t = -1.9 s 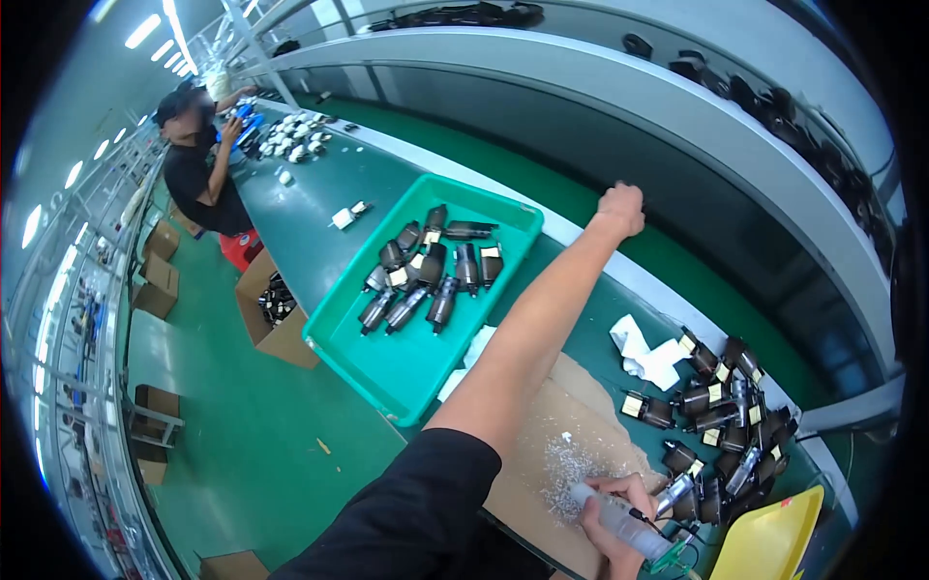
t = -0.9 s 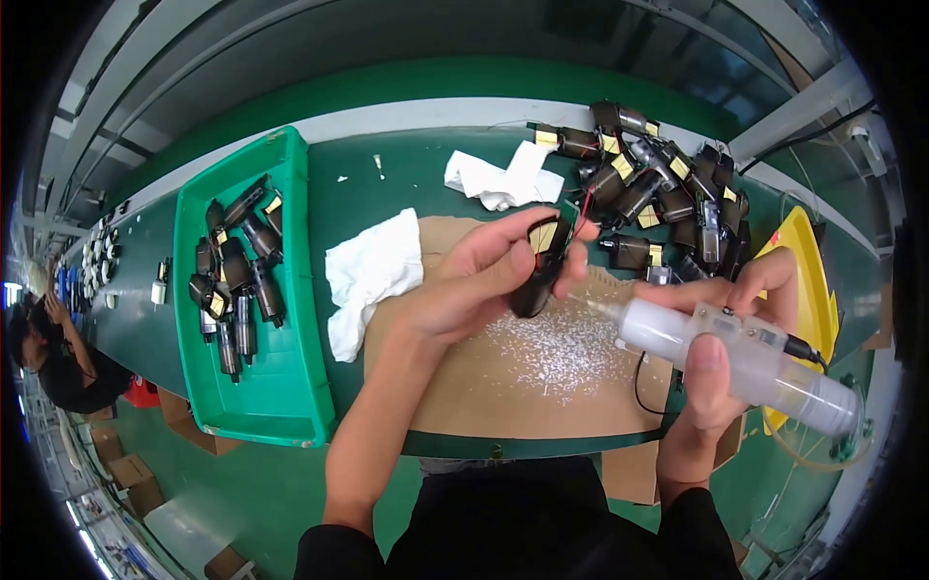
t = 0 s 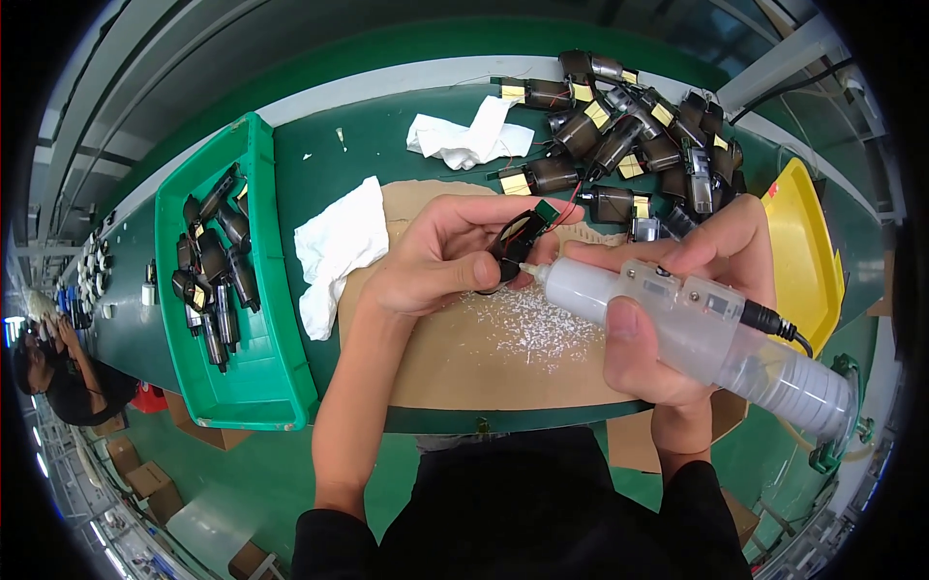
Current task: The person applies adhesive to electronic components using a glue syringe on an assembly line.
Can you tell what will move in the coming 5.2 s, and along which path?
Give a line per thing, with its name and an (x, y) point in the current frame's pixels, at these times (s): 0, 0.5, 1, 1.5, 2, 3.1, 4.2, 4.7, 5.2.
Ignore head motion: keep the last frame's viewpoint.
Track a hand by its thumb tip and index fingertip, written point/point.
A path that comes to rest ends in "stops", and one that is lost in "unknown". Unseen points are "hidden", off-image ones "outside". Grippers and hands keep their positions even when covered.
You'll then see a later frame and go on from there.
translucent glue syringe: (694, 338) (684, 362) (686, 364) (683, 369) (677, 369) (650, 355) (737, 339) (726, 382) (710, 387)
dark wired component with yellow label: (514, 246) (512, 254) (508, 263) (504, 272) (499, 275) (210, 294) (207, 321) stops
dark wired component with yellow label: (541, 177) (541, 177) (541, 177) (541, 177) (541, 177) (541, 177) (488, 173) (526, 263) (528, 273)
left hand: (484, 278)/(547, 191) (501, 299)/(557, 210) (495, 317)/(560, 217) (470, 344)/(556, 234) (458, 352)/(552, 236) (218, 289)/(174, 257) (418, 148)/(513, 153) (494, 264)/(560, 216) (489, 311)/(567, 223)
right hand: (618, 300)/(684, 246) (576, 326)/(656, 277) (598, 333)/(674, 279) (607, 348)/(677, 286) (617, 362)/(665, 298) (619, 371)/(620, 325) (708, 307)/(733, 279) (727, 355)/(756, 287) (680, 372)/(745, 300)

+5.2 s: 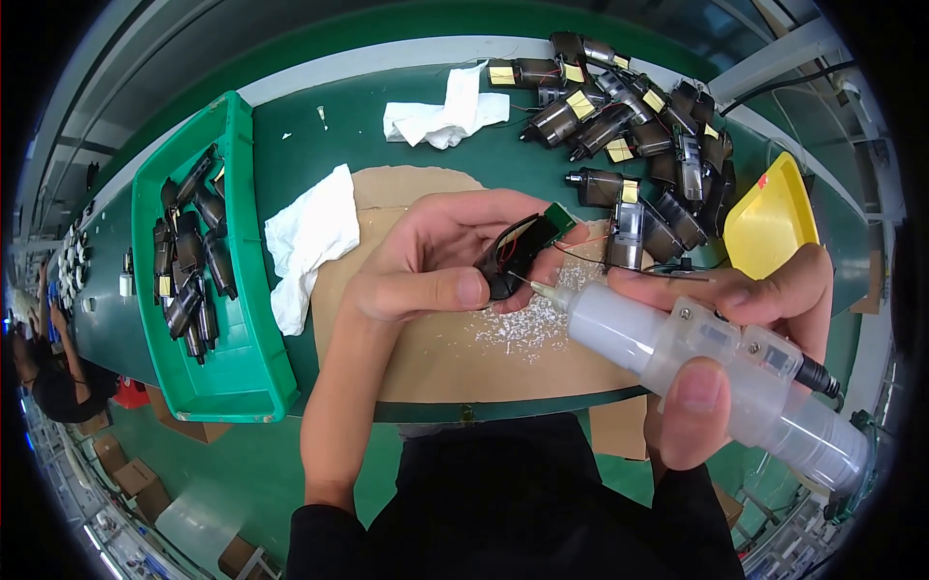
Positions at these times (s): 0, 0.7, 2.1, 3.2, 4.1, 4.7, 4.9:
translucent glue syringe: (714, 377) (697, 382) (697, 389) (685, 361) (678, 346) (748, 372) (723, 382)
dark wired component with yellow label: (517, 254) (508, 275) (503, 288) (397, 205) hidden hidden hidden
dark wired component with yellow label: (562, 116) (562, 116) (562, 116) (562, 116) (527, 115) (519, 214) (515, 235)
left hand: (475, 293)/(558, 202) (466, 324)/(548, 228) (461, 346)/(548, 248) (446, 232)/(462, 148) (526, 137)/(509, 91) (483, 170)/(559, 142) (473, 239)/(568, 178)
right hand: (687, 361)/(747, 287) (651, 376)/(739, 297) (708, 437)/(743, 333) (645, 337)/(677, 305) (620, 322)/(649, 301) (763, 355)/(772, 290) (704, 388)/(761, 300)

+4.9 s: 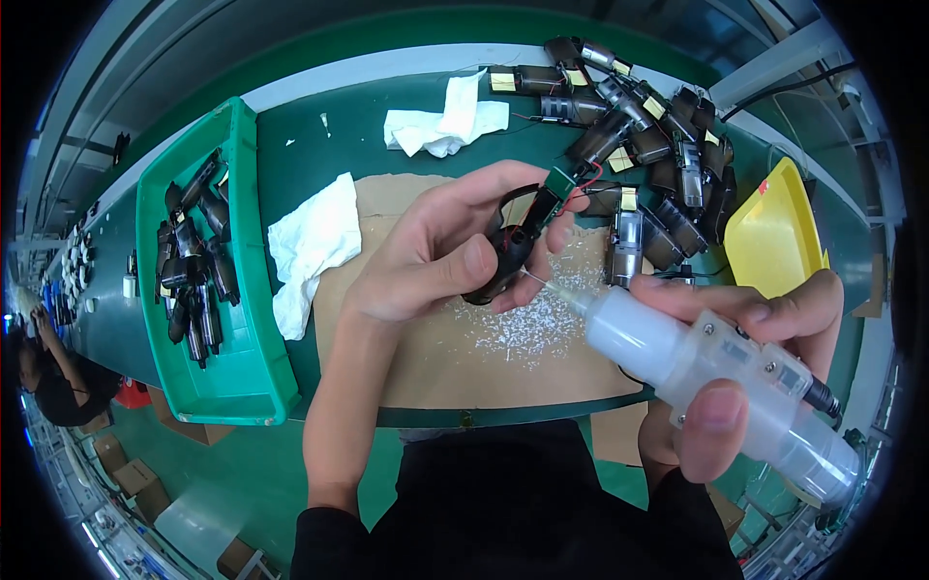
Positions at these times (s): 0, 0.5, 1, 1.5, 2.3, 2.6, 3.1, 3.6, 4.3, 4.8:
translucent glue syringe: (718, 389) (702, 388) (698, 393) (685, 412) (689, 411) (687, 408) (687, 406) (679, 374) (666, 339) (635, 276)
dark wired component with yellow label: (514, 244) (533, 261) (538, 266) (527, 283) (522, 287) (516, 288) (513, 288) (297, 221) hidden hidden
dark wired component with yellow label: (525, 80) (525, 80) (525, 80) (525, 80) (525, 80) (525, 80) (525, 80) (525, 80) (539, 53) (366, 54)
left hand: (473, 247)/(568, 187) (488, 290)/(565, 222) (505, 326)/(559, 228) (478, 360)/(571, 244) (474, 368)/(571, 254) (478, 371)/(570, 254) (476, 374)/(574, 256) (346, 223)/(333, 146) (541, 95)/(554, 73) (344, 67)/(386, 36)
right hand: (698, 394)/(758, 307) (674, 389)/(742, 279) (638, 406)/(747, 320) (718, 351)/(690, 253) (680, 361)/(670, 270) (650, 435)/(734, 343) (686, 441)/(756, 350) (620, 353)/(654, 320) (607, 318)/(630, 300) (587, 279)/(607, 263)

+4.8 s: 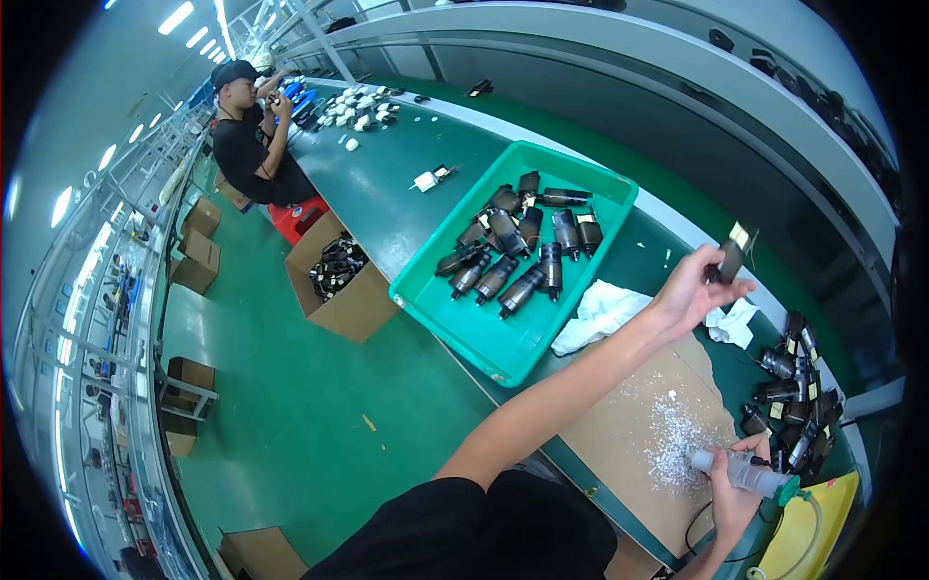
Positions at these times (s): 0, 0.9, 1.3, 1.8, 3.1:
translucent glue syringe: (743, 473) (747, 464) (752, 450) (751, 449) (757, 472)
dark wired component with yellow label: (732, 255) (706, 275) (699, 272) (701, 280) (675, 361)
left hand: (723, 254)/(743, 253) (710, 295)/(719, 266) (707, 291)/(713, 264) (712, 293)/(709, 276) outside/(155, 550)
right hand: (722, 457)/(737, 455) (736, 438)/(738, 442) (764, 425)/(763, 434) (760, 426)/(755, 430) (709, 514)/(686, 517)

